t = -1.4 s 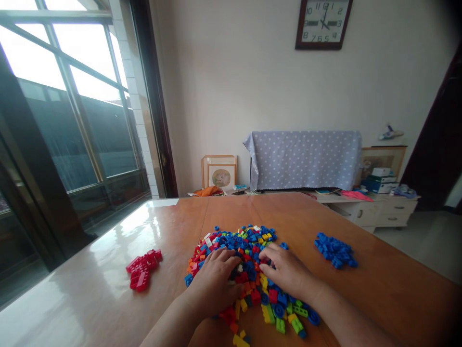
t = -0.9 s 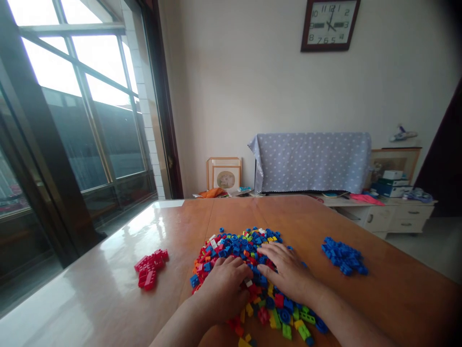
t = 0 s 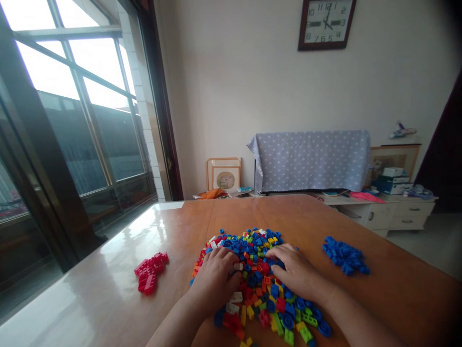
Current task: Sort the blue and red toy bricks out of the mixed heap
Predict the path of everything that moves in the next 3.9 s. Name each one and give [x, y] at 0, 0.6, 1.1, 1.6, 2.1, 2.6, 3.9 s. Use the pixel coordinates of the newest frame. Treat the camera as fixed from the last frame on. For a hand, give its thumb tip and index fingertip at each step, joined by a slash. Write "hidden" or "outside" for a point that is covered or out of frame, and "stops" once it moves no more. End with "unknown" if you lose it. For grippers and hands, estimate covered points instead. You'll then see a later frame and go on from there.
left hand: [239, 274]/[241, 266] [249, 286]/[246, 265] [247, 285]/[246, 268] [249, 279]/[251, 273] [247, 276]/[250, 274] [249, 288]/[253, 284] [236, 267]/[239, 251]
right hand: [276, 267]/[268, 260] [274, 257]/[266, 251] [307, 238]/[301, 230] [299, 253]/[294, 249] [306, 248]/[303, 249] [287, 249]/[284, 248] [285, 257]/[282, 259]

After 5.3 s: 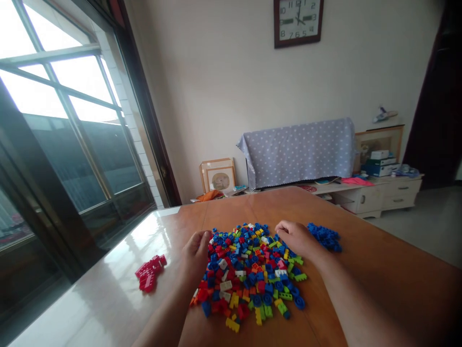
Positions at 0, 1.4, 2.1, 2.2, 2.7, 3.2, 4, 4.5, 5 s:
small blue toy brick: hidden [276, 235] [275, 235] [276, 234] [311, 222] hidden hidden hidden hidden
left hand: [209, 234]/[212, 235] [249, 255]/[253, 255] [249, 253]/[251, 253] [249, 253]/[251, 253] [248, 253]/[251, 254] [247, 254]/[251, 255] [250, 256]/[252, 255] [251, 256]/[252, 256] [278, 303]/[275, 265]
right hand: [279, 231]/[278, 235] [288, 247]/[284, 248] [278, 245]/[279, 244] [281, 239]/[280, 238] [312, 223]/[312, 221] [311, 223]/[309, 219] [294, 227]/[291, 219] [297, 225]/[294, 218] [279, 229]/[275, 227]

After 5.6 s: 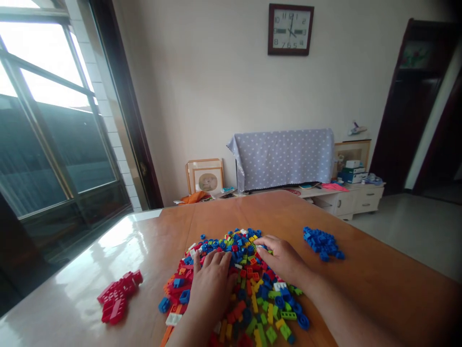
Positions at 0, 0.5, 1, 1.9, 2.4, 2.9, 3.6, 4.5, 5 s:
left hand: [234, 273]/[234, 255] [218, 263]/[223, 252] [231, 267]/[237, 262] [232, 269]/[234, 262] [232, 269]/[235, 262] [232, 269]/[234, 261] [247, 281]/[243, 259] [230, 270]/[235, 267] [219, 252]/[221, 241]
right hand: [261, 249]/[253, 244] [251, 296]/[250, 297] [247, 282]/[237, 276] [299, 226]/[292, 219] [281, 233]/[277, 223] [282, 232]/[283, 222] [253, 250]/[249, 241] [259, 261]/[259, 267] [258, 259]/[254, 259]

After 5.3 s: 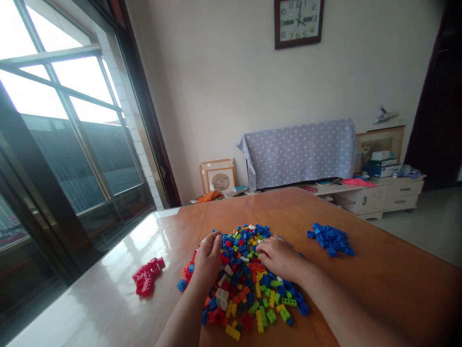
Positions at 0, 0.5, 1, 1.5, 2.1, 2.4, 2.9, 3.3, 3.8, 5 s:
left hand: [223, 236]/[224, 233] [240, 219]/[237, 227] [253, 229]/[248, 232] [254, 246]/[255, 247] [239, 256]/[241, 255] [226, 251]/[230, 252] [227, 263]/[232, 258] [231, 269]/[236, 263] [233, 258]/[235, 252] [231, 257]/[236, 250]
right hand: [262, 254]/[260, 257] [267, 246]/[262, 247] [255, 281]/[256, 258] [258, 272]/[259, 251] [260, 267]/[262, 256] [260, 263]/[262, 256] [258, 263]/[253, 259] [247, 278]/[246, 267] [249, 271]/[249, 265] [309, 233]/[306, 236]

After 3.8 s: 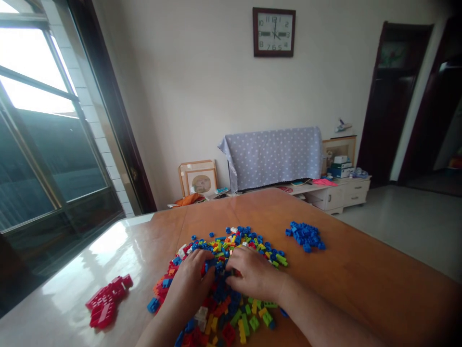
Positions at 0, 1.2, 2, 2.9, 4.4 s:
left hand: [212, 267]/[215, 260] [211, 267]/[216, 257] [228, 275]/[230, 249] [216, 262]/[214, 245] [219, 265]/[224, 257]
right hand: [230, 279]/[230, 272] [287, 233]/[284, 235] [233, 270]/[231, 263] unknown

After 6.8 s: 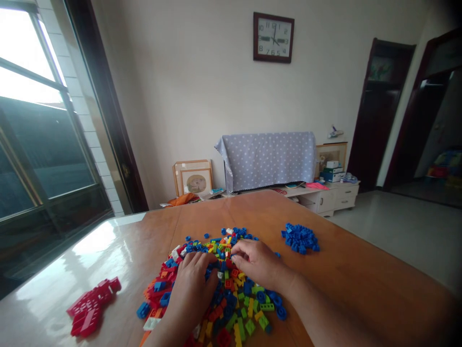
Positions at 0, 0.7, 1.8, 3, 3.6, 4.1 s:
small blue toy brick: hidden [222, 259] [282, 246] hidden hidden hidden
left hand: [213, 270]/[217, 264] [222, 262]/[223, 262] [209, 263]/[212, 265] [210, 263]/[212, 268] [207, 268]/[212, 263] [210, 274]/[215, 258]
right hand: [236, 258]/[234, 259] [223, 267]/[220, 264] [282, 238]/[280, 241] [271, 241]/[269, 246] [252, 250]/[246, 249] [232, 271]/[225, 265]

